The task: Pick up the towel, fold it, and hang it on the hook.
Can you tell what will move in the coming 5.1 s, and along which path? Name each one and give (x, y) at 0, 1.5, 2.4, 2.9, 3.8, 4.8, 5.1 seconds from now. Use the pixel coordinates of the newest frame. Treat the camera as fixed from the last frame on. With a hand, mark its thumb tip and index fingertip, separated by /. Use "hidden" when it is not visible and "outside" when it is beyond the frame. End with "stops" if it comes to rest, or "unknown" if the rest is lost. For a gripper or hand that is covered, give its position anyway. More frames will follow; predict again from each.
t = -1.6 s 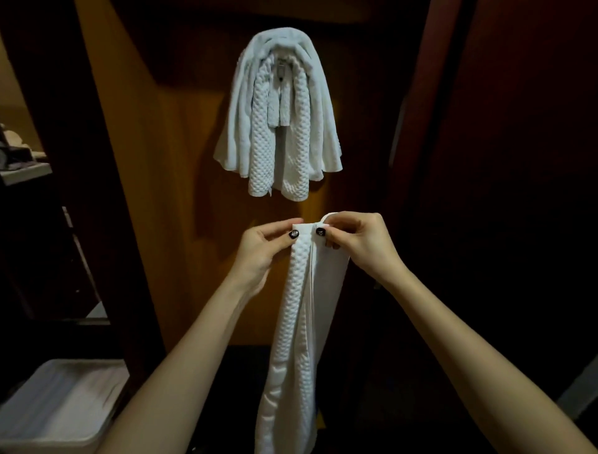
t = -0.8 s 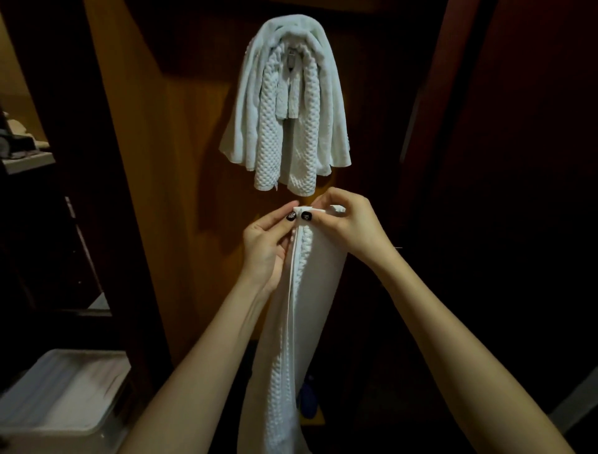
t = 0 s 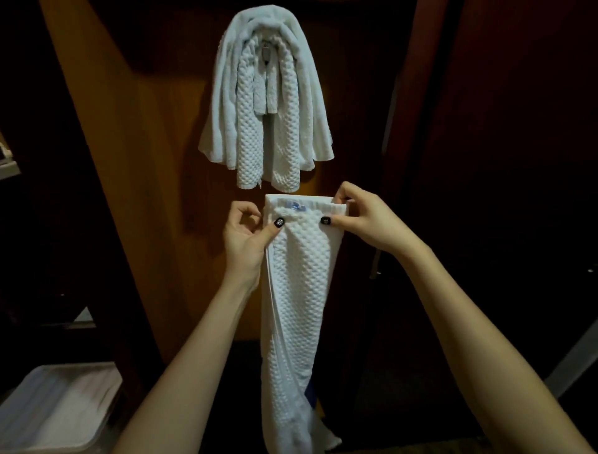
white textured towel: (295, 318) (291, 268) (345, 240) (388, 239) (356, 240) (352, 244) (347, 254)
left hand: (280, 224)/(261, 215) (270, 201)/(251, 166) (315, 259)/(298, 232) (374, 270)/(356, 228) (333, 266)/(317, 260) (323, 273)/(335, 260) (323, 276)/(325, 257)
right hand: (322, 219)/(339, 213) (320, 195)/(313, 163) (377, 145)/(379, 107) (412, 139)/(418, 102) (403, 128)/(406, 89) (401, 134)/(408, 100) (408, 136)/(406, 114)

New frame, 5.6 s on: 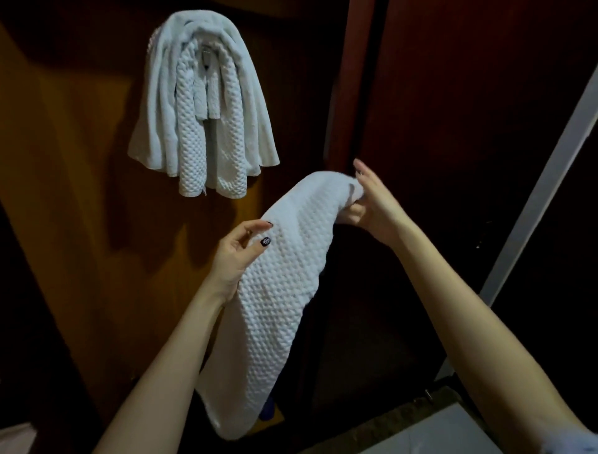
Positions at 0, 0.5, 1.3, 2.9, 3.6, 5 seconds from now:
white textured towel: (285, 262) (263, 249) (232, 222) outside outside (201, 2)
left hand: (268, 239)/(270, 225) (252, 201)/(258, 186) (189, 228)/(194, 212) outside outside (120, 57)/(127, 21)
right hand: (355, 172)/(353, 162) (317, 234)/(322, 196) (258, 207)/(264, 192) outside outside (248, 34)/(230, 19)

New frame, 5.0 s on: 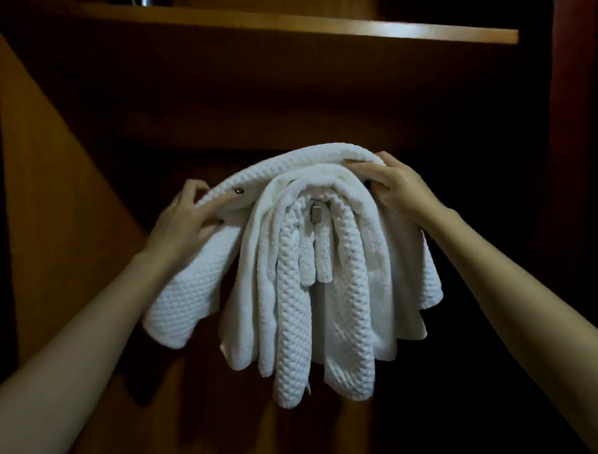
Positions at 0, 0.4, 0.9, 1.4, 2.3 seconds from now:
left hand: (218, 223)/(230, 188) (214, 287)/(217, 246) (243, 314)/(241, 273) (245, 279)/(245, 249) (256, 284)/(241, 250)
right hand: (370, 178)/(346, 165) (390, 226)/(378, 193) (413, 274)/(396, 250) (410, 283)/(394, 264) (379, 296)/(384, 255)

